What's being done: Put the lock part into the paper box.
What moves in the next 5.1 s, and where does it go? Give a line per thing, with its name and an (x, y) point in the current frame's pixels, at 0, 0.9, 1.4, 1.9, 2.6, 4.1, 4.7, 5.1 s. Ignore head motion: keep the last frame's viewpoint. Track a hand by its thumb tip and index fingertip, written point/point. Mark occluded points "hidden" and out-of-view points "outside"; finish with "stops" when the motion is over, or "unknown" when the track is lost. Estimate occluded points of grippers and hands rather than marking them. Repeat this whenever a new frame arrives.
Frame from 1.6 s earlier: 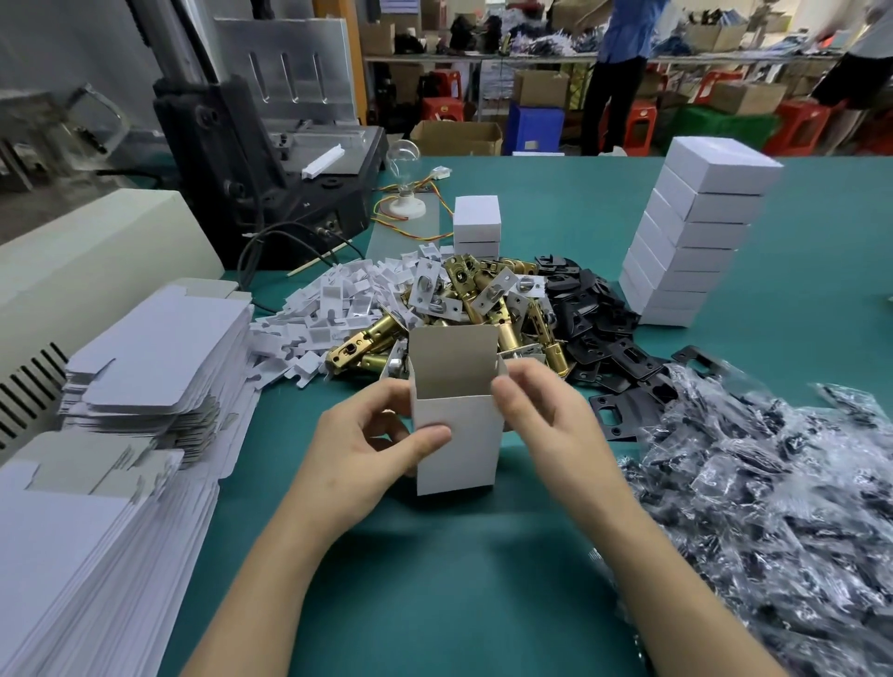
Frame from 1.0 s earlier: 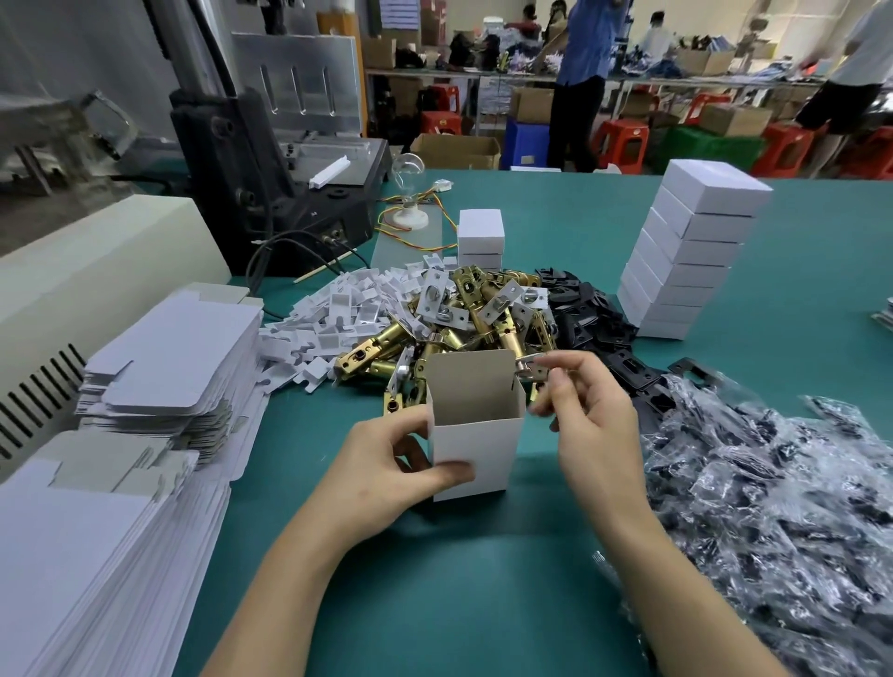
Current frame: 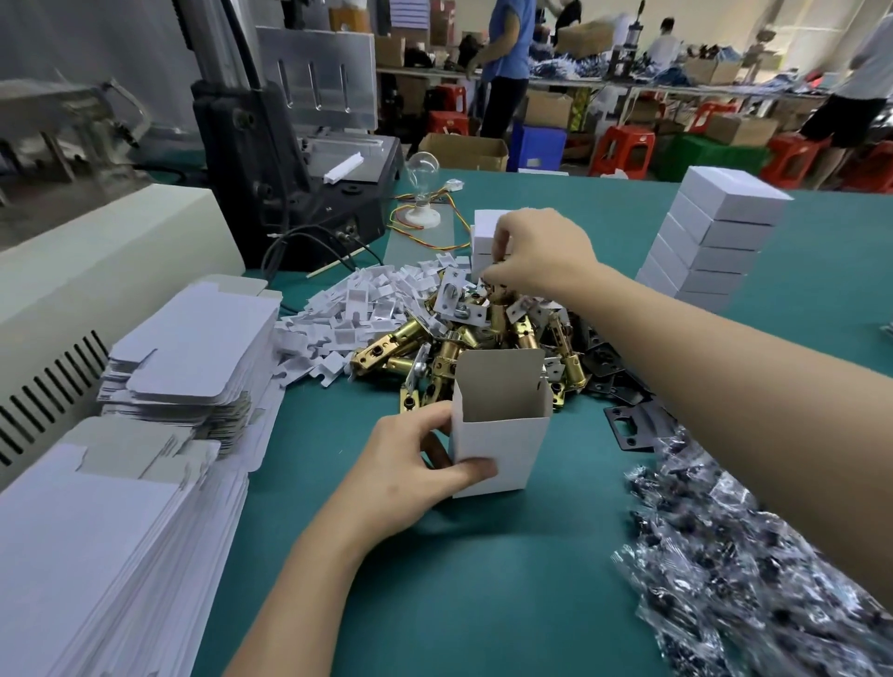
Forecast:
brass door latch: (497, 304) (518, 351) (505, 382) (495, 400) (501, 412) (499, 403) stops
small white plastic insert: hidden hidden hidden hidden hidden (367, 230) (497, 384) hidden
left hand: (489, 463)/(493, 427) (489, 451)/(482, 410) (489, 455)/(486, 414) (492, 456)/(484, 416) (488, 473)/(495, 427) (484, 466)/(489, 424) (483, 465)/(492, 420) (486, 466)/(491, 432)
right hand: (495, 268)/(497, 262) (527, 295)/(549, 299) (486, 360)/(503, 331) (506, 339)/(517, 326) (581, 377)/(597, 381) (362, 233)/(356, 189) (487, 356)/(505, 355) (456, 379)/(465, 396)

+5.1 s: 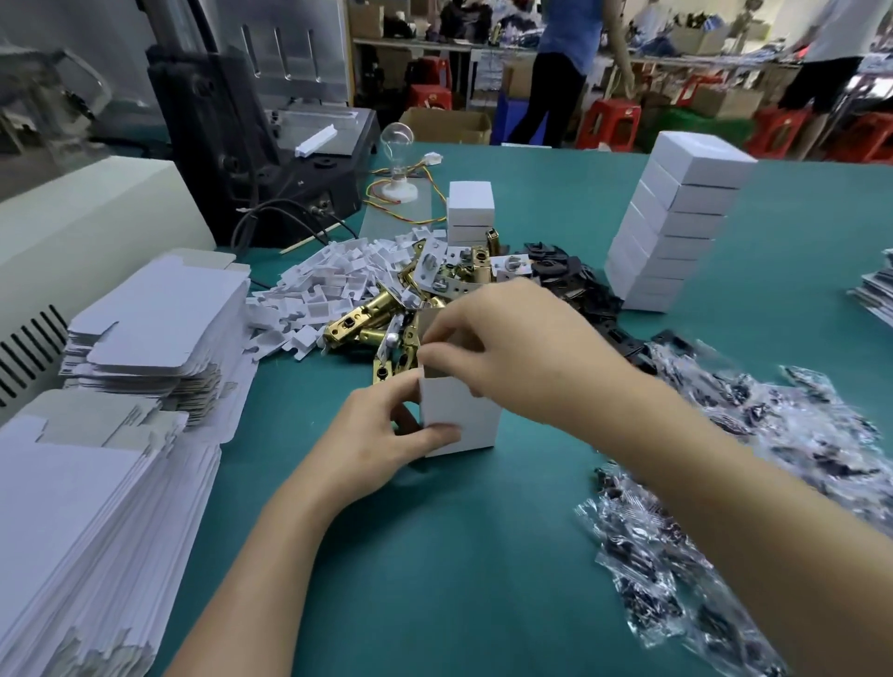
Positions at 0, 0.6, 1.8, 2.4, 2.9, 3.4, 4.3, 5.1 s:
black strike plate: (595, 393) (595, 392) (449, 280) (447, 329) (431, 354) hidden hidden hidden
small clear bag of screws: hidden hidden hidden hidden hidden hidden (611, 483) (481, 319)
right hand: (418, 341)/(428, 359) (602, 392)/(604, 368) (494, 280)/(462, 276) (456, 296)/(468, 312) (440, 323)/(450, 349) (446, 357)/(440, 361) (591, 473)/(619, 462) (497, 272)/(504, 278)

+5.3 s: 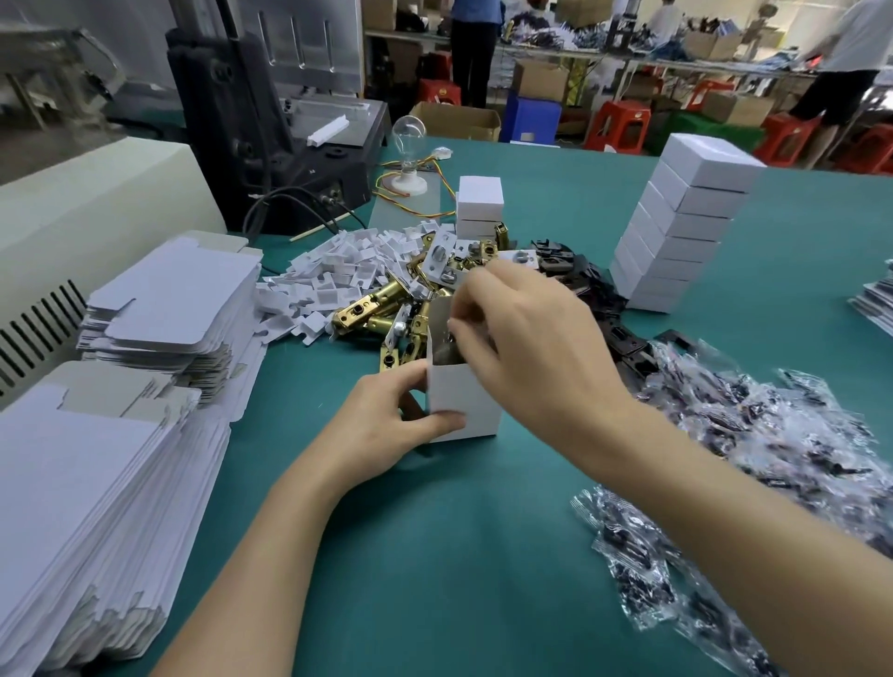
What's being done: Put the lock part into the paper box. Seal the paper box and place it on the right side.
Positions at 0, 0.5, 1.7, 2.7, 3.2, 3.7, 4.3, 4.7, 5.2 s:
white cardboard box: (459, 391) (459, 371) (502, 367) (493, 370) (491, 372) (489, 376) (489, 379) (488, 376) (452, 337)
left hand: (462, 414)/(468, 384) (444, 368)/(420, 303) (448, 345)/(446, 318) (456, 358)/(458, 335) (446, 345)/(465, 335) (448, 354)/(465, 340) (452, 365)/(464, 344) (455, 373)/(473, 339) (411, 321)/(404, 295)
right hand: (459, 313)/(467, 312) (489, 316)/(472, 299) (509, 336)/(544, 294) (497, 346)/(484, 318) (502, 344)/(487, 329) (497, 356)/(483, 345) (482, 370)/(483, 356) (482, 365)/(480, 346) (419, 414)/(460, 319)

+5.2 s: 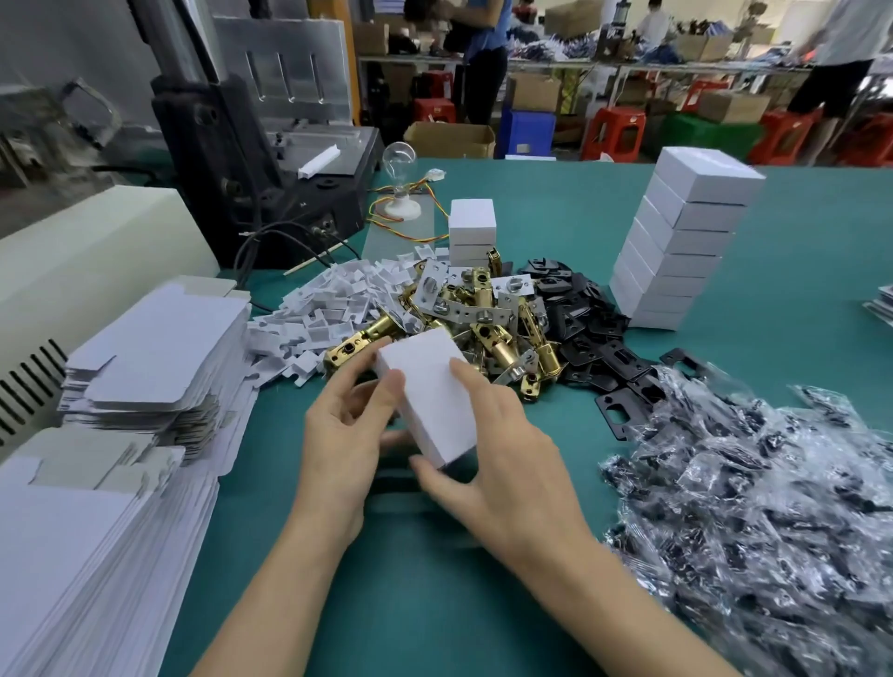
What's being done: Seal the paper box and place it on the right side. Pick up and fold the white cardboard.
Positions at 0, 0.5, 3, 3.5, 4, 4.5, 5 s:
white cardboard box: (433, 395) (472, 165) (472, 203) stops
white cardboard box: (159, 343) (159, 343) (151, 348) (412, 331) (428, 417) (427, 455) (434, 425)
left hand: (397, 367)/(389, 338) (381, 364)/(401, 337) (404, 415)/(414, 404) (363, 394)/(389, 362) (426, 395)/(458, 392) (461, 475)/(472, 385) (425, 410)/(439, 387)
right hand: (410, 464)/(449, 360) (455, 187)/(499, 156) (244, 324)/(179, 326) (476, 322)/(463, 311) (469, 383)/(506, 324) (447, 413)/(480, 389) (465, 388)/(474, 361)

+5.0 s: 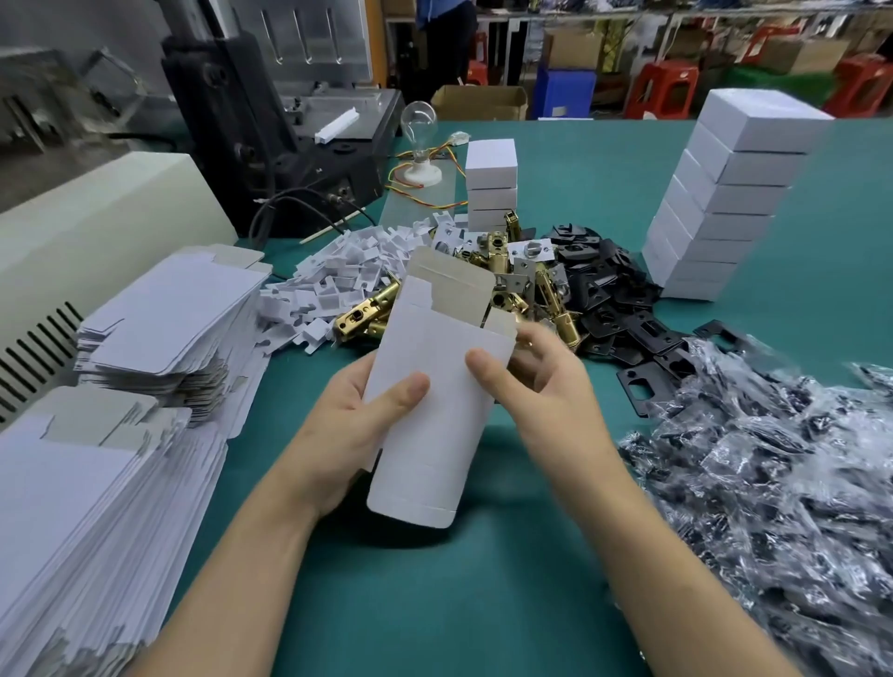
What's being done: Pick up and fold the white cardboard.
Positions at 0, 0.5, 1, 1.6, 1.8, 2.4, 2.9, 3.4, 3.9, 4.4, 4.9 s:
white cardboard box: (435, 395) (458, 400) (468, 405) (473, 443) (473, 446) (484, 477) (486, 483) (490, 498) (488, 501) (502, 478) (425, 404)
left hand: (426, 378)/(442, 355) (456, 377)/(449, 365) (443, 375)/(422, 297) (427, 361)/(435, 349) (431, 367)/(417, 296) (436, 370)/(446, 373) (434, 375)/(454, 360) (441, 382)/(448, 391) (443, 381)/(451, 392) (443, 377)/(463, 370) (399, 367)/(418, 395)
right hand: (467, 356)/(480, 328) (492, 353)/(488, 339) (480, 348)/(510, 310) (483, 349)/(476, 357) (481, 352)/(476, 365) (464, 366)/(463, 368) (462, 372)/(452, 367) (457, 382)/(451, 384) (447, 384)/(450, 384) (487, 359)/(485, 370) (440, 417)/(434, 350)

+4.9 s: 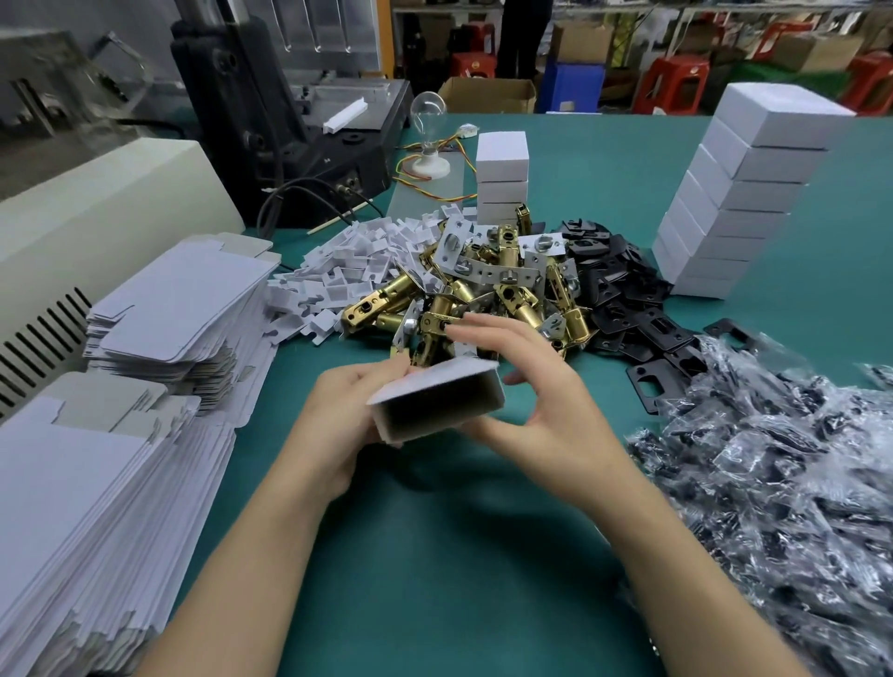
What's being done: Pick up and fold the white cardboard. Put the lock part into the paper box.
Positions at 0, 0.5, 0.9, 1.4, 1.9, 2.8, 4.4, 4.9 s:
white cardboard box: (435, 396) (463, 387) (467, 414) (473, 415) (474, 411) (470, 398) hidden hidden
left hand: (408, 359)/(428, 387) (453, 387)/(455, 352) (465, 444)/(469, 410) (468, 446)/(473, 418) (466, 443)/(474, 412) (467, 426)/(470, 396) unknown
right hand: (451, 410)/(446, 343) (488, 356)/(477, 370) (530, 312)/(527, 314) (509, 220)/(531, 226) (509, 229)/(523, 230) (510, 216)/(502, 207) unknown

